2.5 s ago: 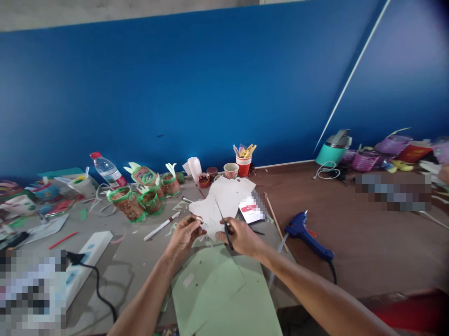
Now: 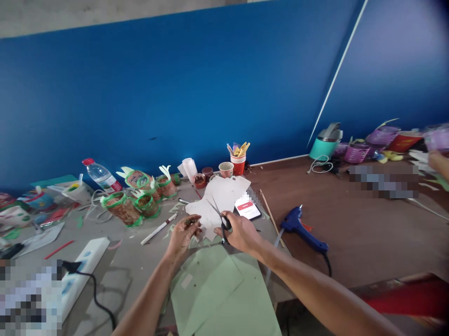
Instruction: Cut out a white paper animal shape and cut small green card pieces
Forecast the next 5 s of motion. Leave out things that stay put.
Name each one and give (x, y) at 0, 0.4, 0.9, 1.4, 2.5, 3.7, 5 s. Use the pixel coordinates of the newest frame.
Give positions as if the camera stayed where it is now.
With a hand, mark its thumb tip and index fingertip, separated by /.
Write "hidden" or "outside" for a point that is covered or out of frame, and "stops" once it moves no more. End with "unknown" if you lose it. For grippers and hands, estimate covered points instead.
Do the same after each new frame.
black-handled scissors: (221, 217) (224, 212) (224, 215) (224, 215) (225, 214) (229, 205) (230, 210)
small paper cutout: (196, 220) (202, 225) (186, 219) hidden (183, 217) (209, 209) (213, 220)
left hand: (201, 222)/(199, 217) (207, 230)/(209, 226) (189, 222)/(191, 218) (181, 230)/(185, 234) (183, 217)/(185, 216) (208, 212)/(212, 210) (215, 221)/(209, 219)
right hand: (218, 229)/(220, 215) (221, 224)/(223, 210) (219, 226)/(223, 215) (221, 226)/(224, 217) (219, 223)/(225, 219) (224, 212)/(229, 210) (221, 217)/(221, 209)

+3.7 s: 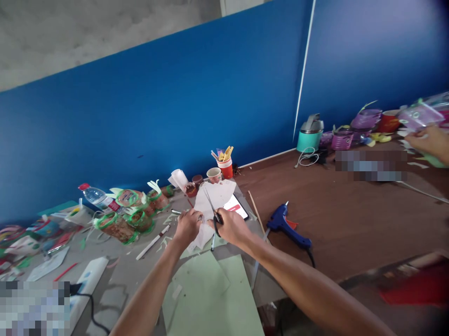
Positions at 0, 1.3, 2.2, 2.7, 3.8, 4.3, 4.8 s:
black-handled scissors: (214, 212) (214, 218) (210, 226) (210, 226) (209, 226) (204, 233) (203, 237)
small paper cutout: (200, 217) (199, 229) (204, 233) (203, 233) (202, 231) (194, 232) (195, 233)
left hand: (198, 221)/(203, 218) (200, 230)/(196, 228) (203, 234)/(200, 232) (201, 233)/(196, 226) (199, 230)/(200, 230) (193, 228)/(192, 228) (194, 229)/(192, 233)
right hand: (208, 220)/(215, 217) (205, 225)/(207, 217) (207, 237)/(204, 219) (208, 237)/(205, 221) (206, 235)/(206, 221) (201, 246)/(202, 233) (202, 250)/(203, 238)

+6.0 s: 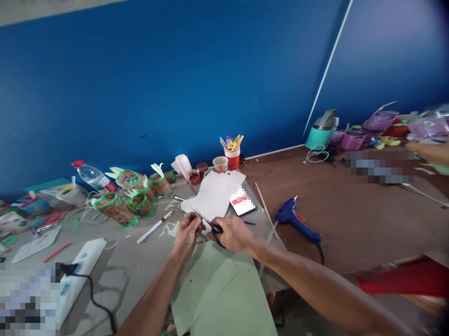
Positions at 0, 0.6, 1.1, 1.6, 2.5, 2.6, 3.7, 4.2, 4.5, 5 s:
black-handled scissors: (210, 225) (216, 217) (213, 222) (210, 225) (209, 227) (209, 227) (217, 216) stops
small paper cutout: (201, 220) (200, 218) (199, 218) (201, 220) (199, 219) (199, 219) (187, 213) (169, 215) (175, 223) hidden
left hand: (203, 216)/(199, 220) (197, 214)/(194, 210) (198, 214)/(194, 216) (201, 217)/(196, 218) (201, 219)/(197, 217) (201, 219)/(197, 217) (187, 209)/(182, 210) (171, 218)/(168, 219) (176, 226)/(179, 225) (174, 227)/(178, 226)
right hand: (209, 234)/(211, 229) (209, 224)/(213, 227) (208, 231)/(210, 229) (207, 238)/(210, 227) (207, 239)/(211, 229) (207, 239)/(211, 229) (209, 224)/(212, 224) stops

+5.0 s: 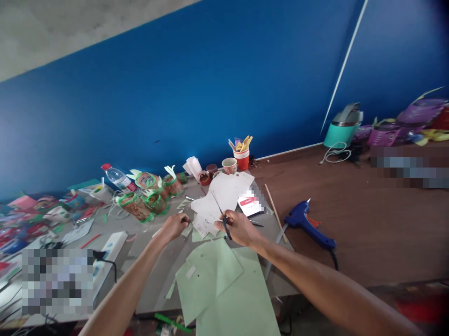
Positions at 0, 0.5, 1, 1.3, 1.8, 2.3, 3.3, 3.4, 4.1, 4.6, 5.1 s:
black-handled scissors: (222, 217) (222, 217) (222, 217) (222, 217) (226, 213) (226, 214) (225, 217) (224, 216) (217, 236) (221, 233) (219, 232)
large white paper sheet: (220, 198) (220, 198) (220, 198) (220, 198) (220, 198) (220, 198) (220, 199) (220, 198) (189, 186) (186, 181) (204, 186)
left hand: (185, 224)/(189, 224) (180, 230)/(189, 223) (182, 231)/(191, 224) (177, 220)/(181, 214) (196, 221)/(198, 222) (194, 221)/(196, 217) (206, 229)/(209, 218) (209, 231)/(212, 220) (191, 216)/(187, 211) (186, 215)/(182, 210) (197, 218)/(195, 213)
right hand: (218, 223)/(221, 224) (218, 224)/(221, 226) (218, 226)/(222, 227) (218, 225)/(222, 225) (220, 219)/(223, 221) (220, 220)/(223, 222) (218, 225)/(220, 222) (217, 225)/(220, 223) (212, 247)/(212, 241) (218, 248)/(220, 242) (215, 246)/(218, 240)

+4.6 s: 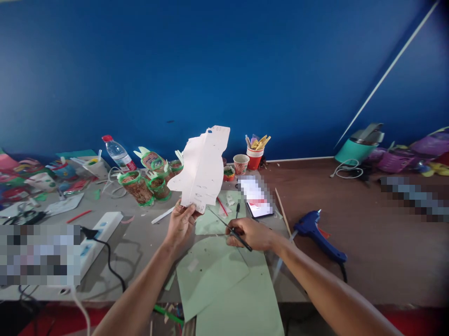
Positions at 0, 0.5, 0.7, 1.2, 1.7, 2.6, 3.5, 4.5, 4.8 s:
black-handled scissors: (230, 229) (228, 228) (227, 229) (226, 229) (225, 230) (223, 229) (223, 230) (247, 213) (259, 200)
large white paper sheet: (202, 169) (220, 178) (224, 187) (226, 191) (226, 194) (227, 194) (227, 194) (238, 187) (238, 195)
left hand: (196, 205)/(191, 199) (209, 210)/(204, 204) (210, 212)/(206, 208) (210, 213)/(205, 202) (210, 213)/(206, 197) (208, 212)/(203, 197) (209, 213)/(203, 198) (209, 215)/(209, 218) (220, 225)/(217, 223)
right hand: (227, 244)/(228, 238) (224, 242)/(224, 236) (223, 242)/(223, 236) (221, 244)/(222, 238) (220, 241)/(222, 240) (218, 242)/(223, 243) (218, 240)/(225, 245) (267, 222)/(241, 234) (274, 208)/(248, 215)

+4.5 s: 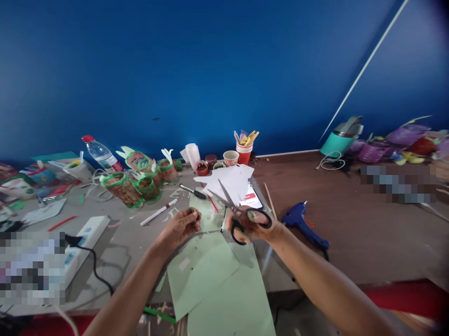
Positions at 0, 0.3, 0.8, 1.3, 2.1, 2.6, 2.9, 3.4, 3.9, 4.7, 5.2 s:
black-handled scissors: (234, 209) (245, 196) (246, 189) (247, 190) (239, 197) (238, 197) (233, 199) (227, 205) (232, 199) (230, 210) (227, 212)
large white paper sheet: (227, 184) (227, 192) (230, 191) (234, 193) (248, 196) stops
small pale green card piece: (198, 217) hidden hidden hidden hidden hidden (206, 205) (217, 212) (213, 211) (217, 216) (218, 219)
left hand: (199, 214)/(199, 216) (210, 223)/(208, 221) (216, 220)/(209, 220) (234, 221)/(221, 222) (212, 218)/(211, 216) (210, 204)/(205, 208) (206, 206)/(203, 207) (215, 214)/(211, 214) (217, 213)/(210, 210) (223, 220)/(217, 213) (217, 213)/(216, 221)
right hand: (253, 217)/(230, 230) (259, 203)/(236, 212) (248, 191)/(233, 197) (250, 194)/(233, 199) (239, 202)/(226, 204) (239, 202)/(227, 204) (232, 205)/(222, 207) (225, 210)/(217, 211) (225, 205)/(222, 202) (218, 221)/(218, 207) (218, 223)/(219, 205)

